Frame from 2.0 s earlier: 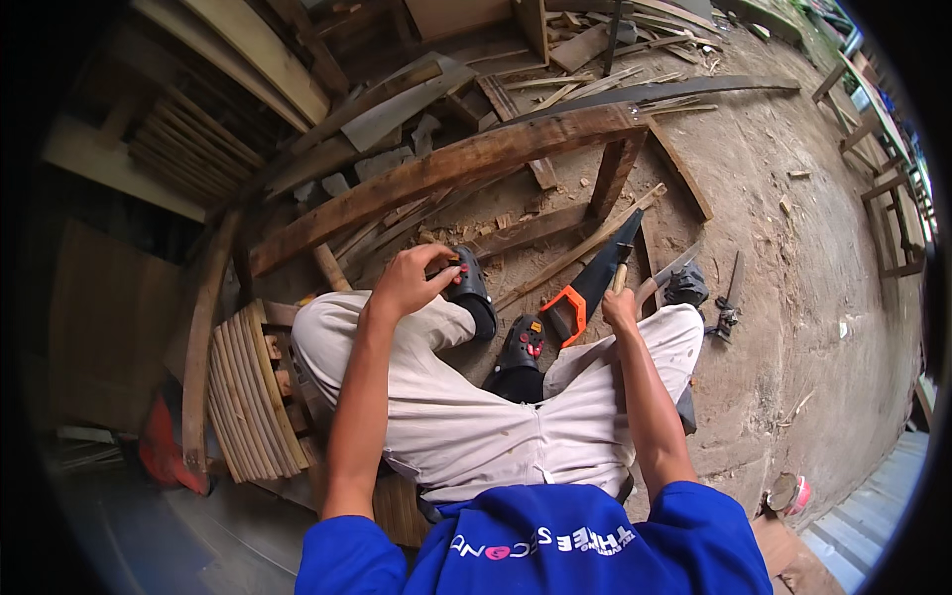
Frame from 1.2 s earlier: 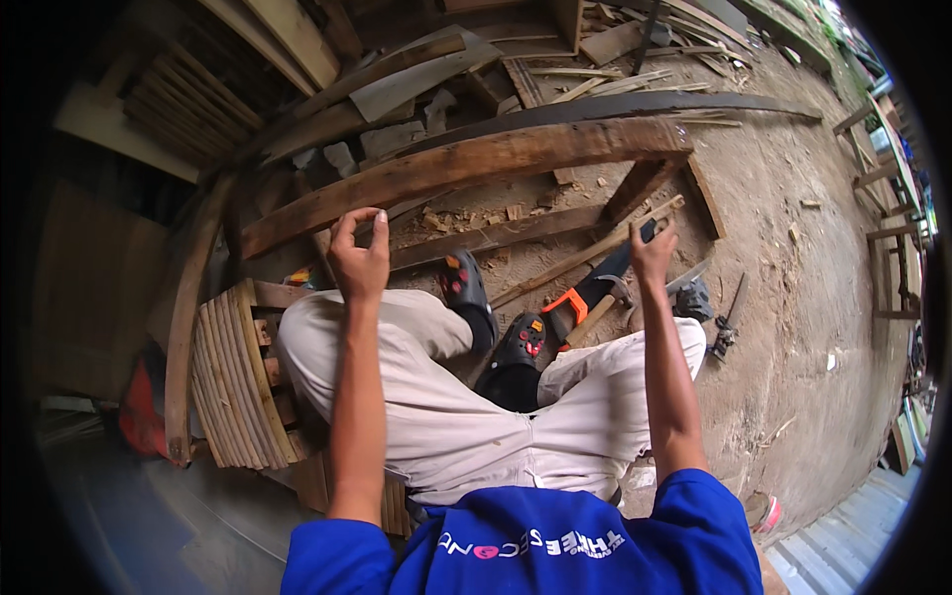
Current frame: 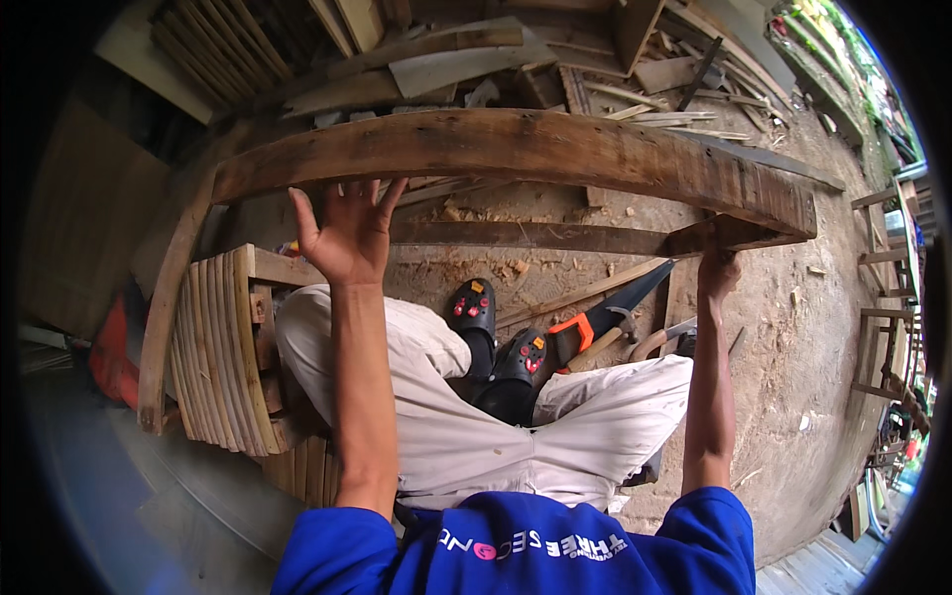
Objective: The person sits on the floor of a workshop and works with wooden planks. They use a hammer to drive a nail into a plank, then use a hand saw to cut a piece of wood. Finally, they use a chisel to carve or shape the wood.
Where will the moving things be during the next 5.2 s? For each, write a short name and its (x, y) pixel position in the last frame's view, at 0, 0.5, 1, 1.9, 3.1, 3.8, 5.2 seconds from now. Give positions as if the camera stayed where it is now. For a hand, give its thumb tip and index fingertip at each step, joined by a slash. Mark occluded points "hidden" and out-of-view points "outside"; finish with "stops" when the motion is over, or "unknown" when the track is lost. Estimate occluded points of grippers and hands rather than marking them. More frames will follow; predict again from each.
wooden frame of joined beams: (513, 146) outside outside outside (533, 79) (519, 192) (564, 152)
left hand: (289, 192)/(328, 149) (338, 142)/(363, 114) (406, 166)/(430, 215) (454, 18)/outside (417, 215)/(389, 190) (405, 252)/(377, 202) (360, 147)/(384, 147)

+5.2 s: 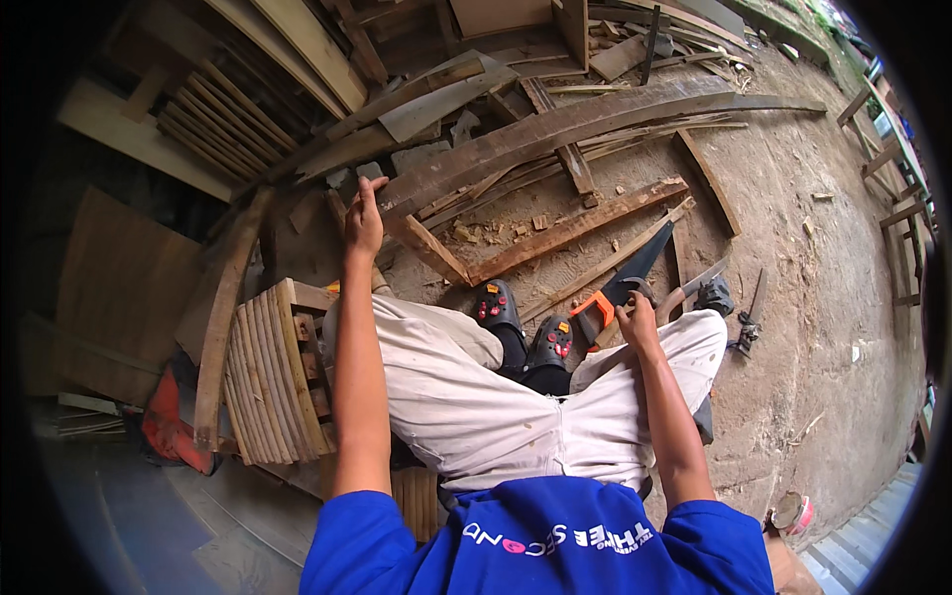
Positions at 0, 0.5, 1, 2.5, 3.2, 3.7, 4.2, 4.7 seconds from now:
wooden frame of joined beams: (528, 144) (555, 166) (556, 157) (534, 161) (532, 160) (519, 162) stops
left hand: (363, 179)/(384, 179) (450, 235)/(412, 204) (459, 230)/(424, 179) (444, 234)/(417, 191) (445, 216)/(418, 174) (586, 283)/(582, 250) (666, 319)/(672, 299) (687, 413)/(693, 405)
right hand: (617, 307)/(630, 290) (606, 310)/(617, 297) (610, 310)/(622, 300) (608, 314)/(619, 304) (609, 317)/(618, 308) (715, 304)/(714, 301) (714, 345)/(708, 351) (653, 437)/(657, 443)

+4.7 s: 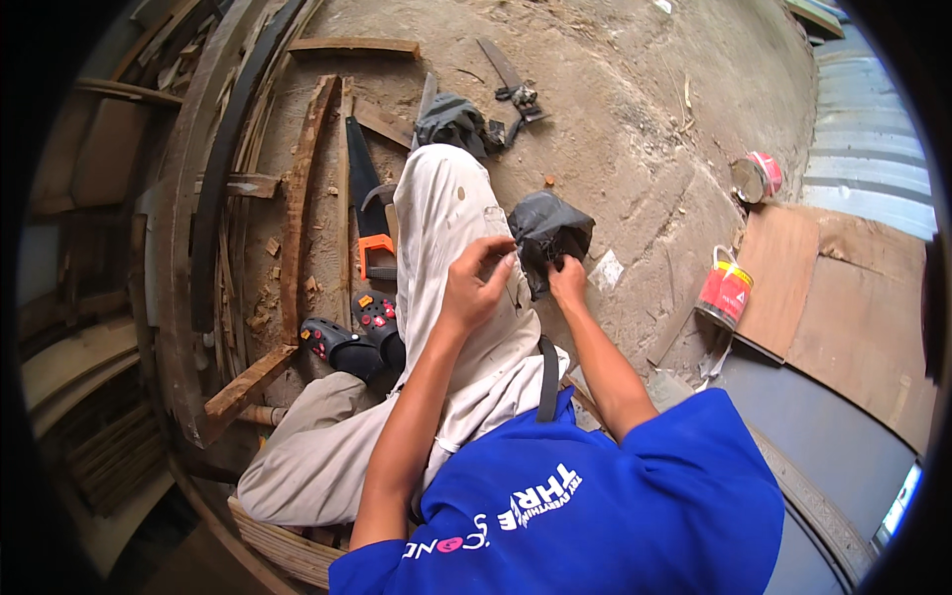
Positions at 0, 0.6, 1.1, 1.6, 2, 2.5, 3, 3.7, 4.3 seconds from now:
claw hammer with wooden handle: (387, 208) (387, 208) (387, 208) (410, 193) (397, 186) (367, 285) (375, 275) (377, 277) (247, 400)
small metal nail: hidden (541, 224) (364, 313) (323, 376) (237, 431) (191, 427) stops
left hand: (510, 260)/(510, 244) (485, 248)/(469, 219) (368, 325)/(356, 305) (320, 377)/(321, 372) (242, 437)/(238, 432) (191, 431)/(188, 428) (194, 428)/(191, 423) stops
right hand: (550, 263)/(560, 263) (540, 229)/(544, 228) (371, 316)/(371, 308) (404, 218)/(421, 190) (386, 202)/(398, 203) (369, 299)/(376, 301) (374, 290)/(380, 290) (379, 291)/(386, 291) (257, 418)/(266, 407)

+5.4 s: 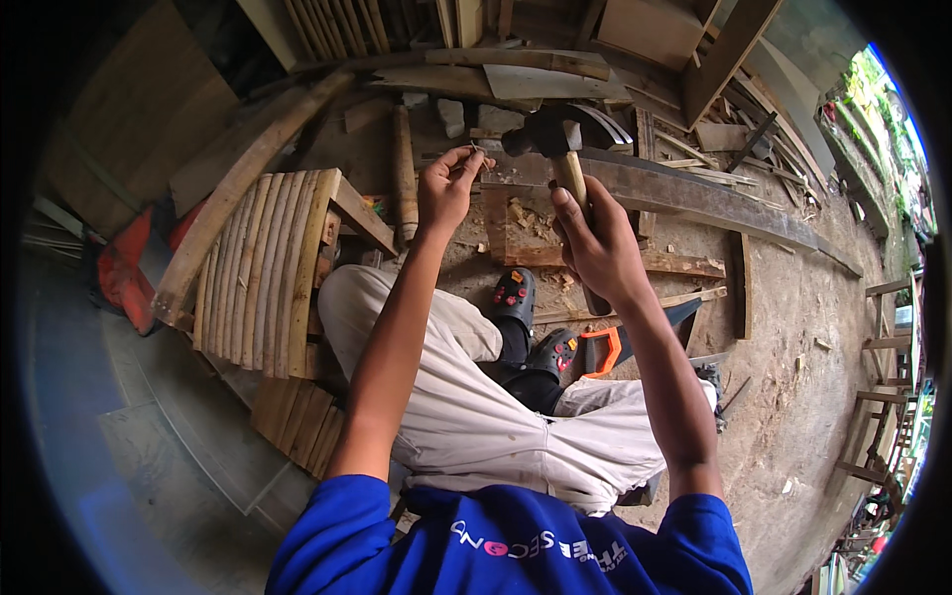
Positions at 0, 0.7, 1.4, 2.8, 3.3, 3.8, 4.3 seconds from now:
wooden frame of joined beams: (640, 186) (640, 186) (640, 186) (640, 186) (640, 186) (640, 186) (660, 190)
claw hammer with wooden handle: (570, 176) (579, 193) (562, 163) (539, 140) (517, 139) (528, 122) (535, 137)
small metal nail: (476, 150) (488, 156) (481, 151) (488, 158) (492, 159) stops
right hand: (557, 194)/(557, 194) (569, 211)/(564, 214) (548, 184)/(552, 191) (532, 174)/(548, 172) (519, 159)/(538, 155) (526, 148)/(547, 150) (532, 163)/(552, 166)

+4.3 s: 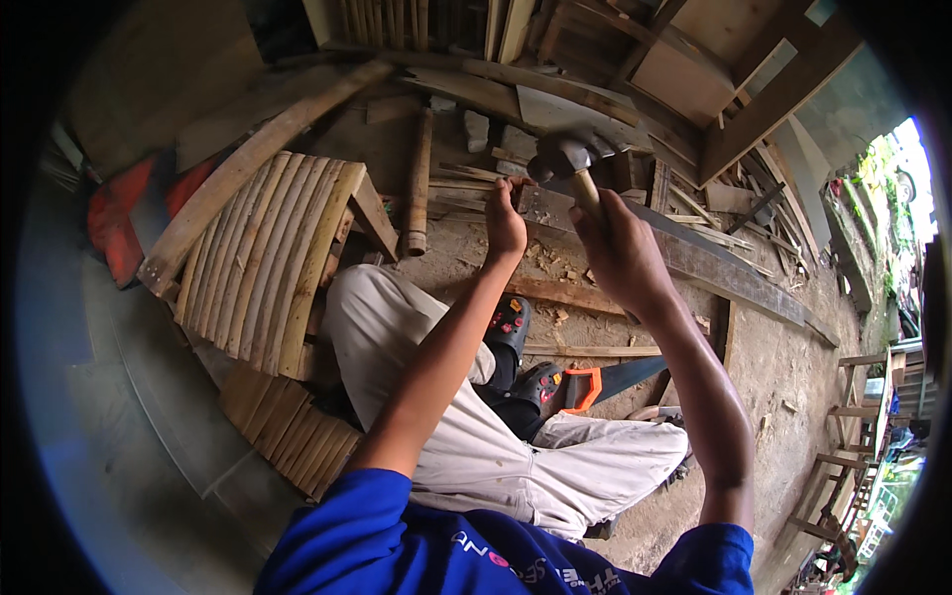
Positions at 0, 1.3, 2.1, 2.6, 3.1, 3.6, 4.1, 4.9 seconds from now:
wooden frame of joined beams: (677, 253) (687, 258) (686, 255) (604, 225) (673, 250) (589, 221) (605, 229) (676, 260)
claw hammer with wooden handle: (585, 186) (621, 170) (591, 184) (621, 164) (580, 216) (604, 171) (644, 146) (587, 206)
left hand: (496, 178)/(529, 181) (513, 190)/(522, 183) (511, 190)/(510, 177) (512, 191)/(516, 184) (503, 183)/(524, 185) (505, 185)/(524, 185) (503, 188)/(530, 189) (494, 187)/(529, 189)
right hand: (578, 212)/(593, 217) (600, 202)/(611, 209) (587, 212)/(605, 215) (608, 200)/(617, 210) (583, 234)/(598, 238) (598, 200)/(611, 219) (619, 169)/(626, 190) (584, 233)/(606, 246)

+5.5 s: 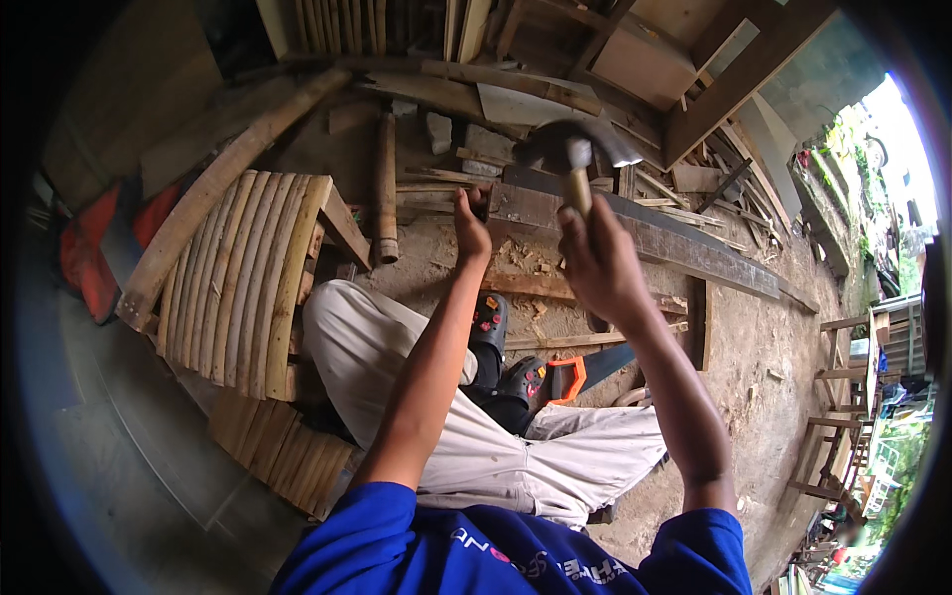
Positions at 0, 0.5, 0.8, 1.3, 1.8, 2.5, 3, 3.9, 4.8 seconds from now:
wooden frame of joined beams: (647, 241) (634, 239) (592, 226) (584, 222) (581, 226) (634, 240) (629, 239) (589, 219) (620, 234)
claw hammer with wooden handle: (577, 186) (548, 213) (624, 138) (661, 138) (680, 124) (547, 225) (574, 219) (656, 81) (530, 221)
left hand: (457, 193)/(489, 189) (456, 203)/(488, 209) (455, 204)/(481, 210) (461, 204)/(486, 211) (458, 206)/(481, 212) (454, 201)/(475, 206) stops
right hand: (564, 221)/(576, 236) (545, 232)/(562, 231) (597, 180)/(607, 192) (624, 163)/(621, 170) (634, 164)/(627, 145) (537, 246)/(544, 271) (545, 222)/(548, 229) (678, 156)/(628, 200) (523, 246)/(531, 267)

